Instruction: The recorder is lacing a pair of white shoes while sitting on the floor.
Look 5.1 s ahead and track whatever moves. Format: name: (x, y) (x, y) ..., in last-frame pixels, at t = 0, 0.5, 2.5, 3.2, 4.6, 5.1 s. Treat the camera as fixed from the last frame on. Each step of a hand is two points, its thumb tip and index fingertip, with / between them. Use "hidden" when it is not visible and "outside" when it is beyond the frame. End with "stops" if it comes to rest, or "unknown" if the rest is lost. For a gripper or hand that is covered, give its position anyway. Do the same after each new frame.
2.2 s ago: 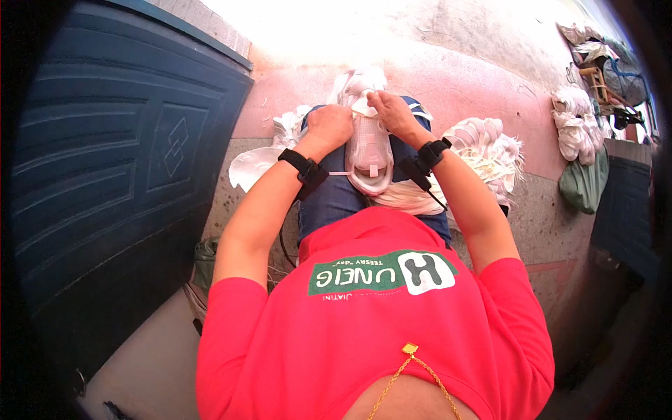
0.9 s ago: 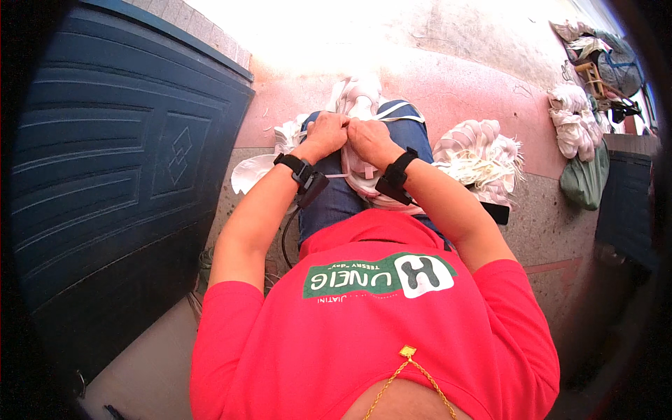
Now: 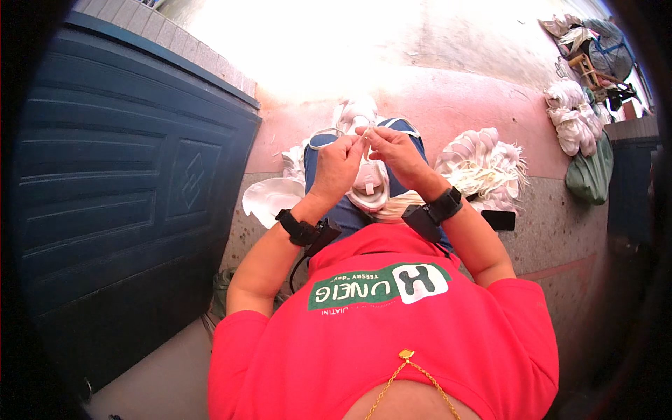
white and pink sneaker: (368, 176) (368, 176) (353, 174) (364, 170) stops
flat white shoelace: (362, 134) (358, 135) (385, 83) (385, 76) outside (352, 131)
left hand: (363, 140)/(363, 145) (356, 145)/(357, 147) (361, 134)/(367, 126) (369, 132)/(368, 124) (399, 113)/(403, 103) (126, 160)/(133, 156)
right hand: (371, 131)/(357, 134) (365, 133)/(357, 138) (537, 5)/(525, 6) outside unknown

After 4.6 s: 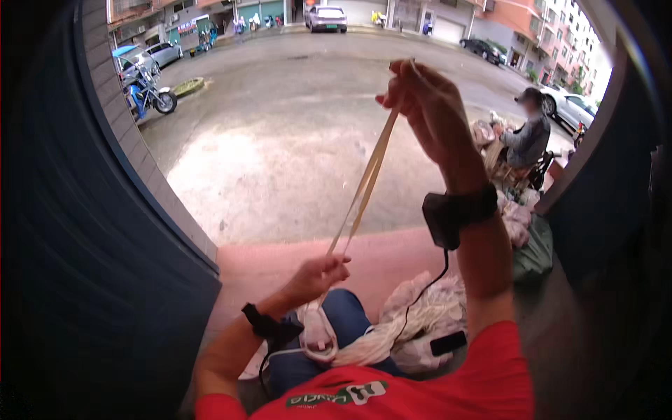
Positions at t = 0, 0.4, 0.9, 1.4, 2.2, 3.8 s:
flat white shoelace: (365, 189) (307, 291) (313, 303) (311, 301) (314, 300) (341, 287)
left hand: (338, 276)/(341, 268) (113, 270)/(120, 271) (291, 307)/(294, 311) (296, 307)/(295, 308) (304, 308)/(297, 308) (326, 295)/(320, 295)
right hand: (415, 65)/(393, 70) (510, 195)/(508, 195) (334, 310)/(336, 310) (331, 303)/(330, 304) (327, 305)/(332, 302) (414, 258)/(412, 258)

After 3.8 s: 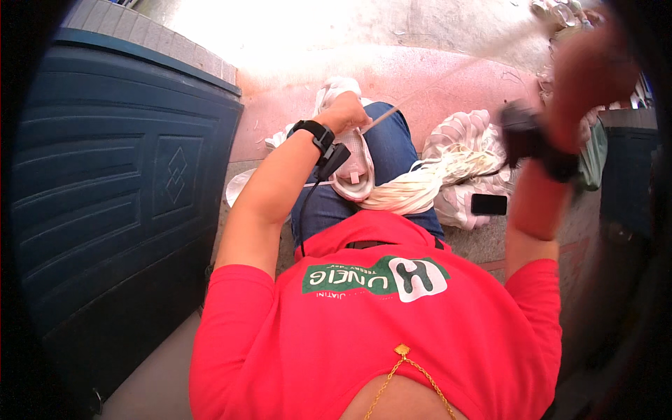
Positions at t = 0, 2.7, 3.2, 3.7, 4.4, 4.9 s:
flat white shoelace: (382, 117) hidden hidden (334, 136) (344, 135) (343, 135)
left hand: (361, 123)/(352, 122) (329, 139)/(331, 135) (321, 147)/(319, 144) (172, 77)/(177, 70) (320, 148)/(319, 147) (321, 146)/(318, 149)

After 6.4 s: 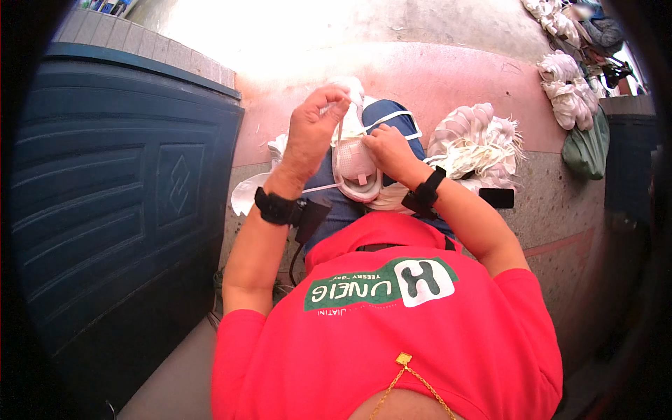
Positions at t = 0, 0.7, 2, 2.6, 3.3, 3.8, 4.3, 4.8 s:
flat white shoelace: (348, 134) (370, 121) (353, 136) (356, 139) (373, 142) (357, 131) (351, 142) (347, 139)
left hand: (351, 105)/(353, 108) (341, 156)/(341, 154) (342, 148)/(337, 151) (351, 155)/(352, 149) (378, 120)/(373, 123) (352, 101)/(349, 112) (343, 146)/(340, 141) (342, 155)/(340, 151)
right hand: (372, 149)/(369, 145) (376, 73)/(370, 75) unknown

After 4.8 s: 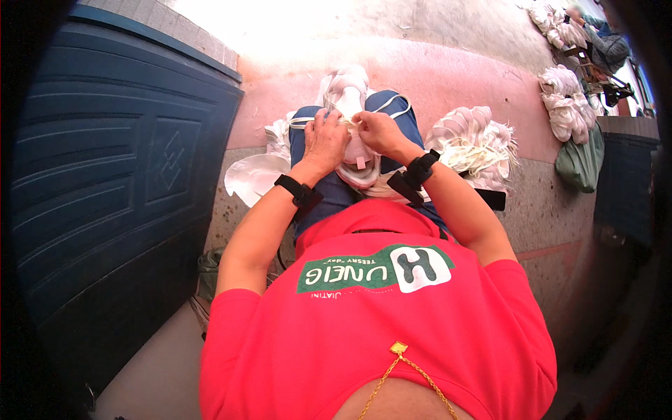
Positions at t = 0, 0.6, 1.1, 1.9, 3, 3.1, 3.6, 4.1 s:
left hand: (344, 137)/(342, 134) (300, 114)/(299, 105) (325, 93)/(325, 110) (330, 136)/(325, 142) (160, 148)/(169, 148) (165, 129)/(174, 126) (334, 124)/(333, 129) (346, 126)/(338, 123)
right hand: (360, 127)/(356, 123) (381, 107)/(375, 109) (471, 108)/(462, 103) (502, 114)/(501, 113) (383, 119)/(381, 118) (389, 111)/(393, 108) (363, 141)/(373, 141) (375, 129)/(384, 138)

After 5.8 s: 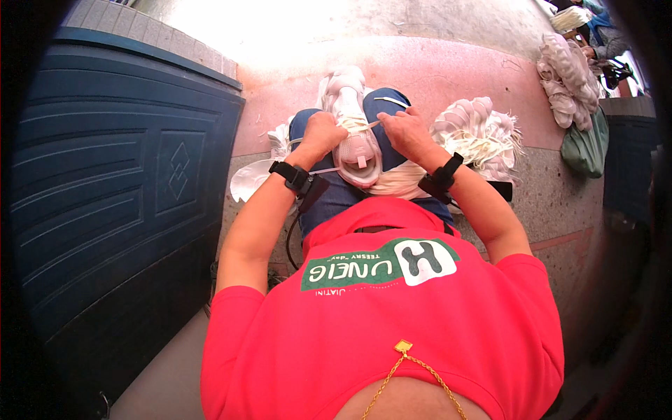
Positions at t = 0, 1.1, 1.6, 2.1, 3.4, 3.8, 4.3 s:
left hand: (348, 132)/(336, 133) (337, 143)/(338, 143) (327, 139)/(324, 141) (332, 136)/(329, 139) (329, 129)/(330, 115) (327, 129)/(327, 117) (327, 130)/(326, 119)
right hand: (392, 126)/(383, 119) (390, 139)/(394, 138) (379, 135)/(383, 138) (379, 131)/(383, 133) (413, 84)/(401, 77) (360, 122)/(365, 131) (346, 141)/(350, 142)

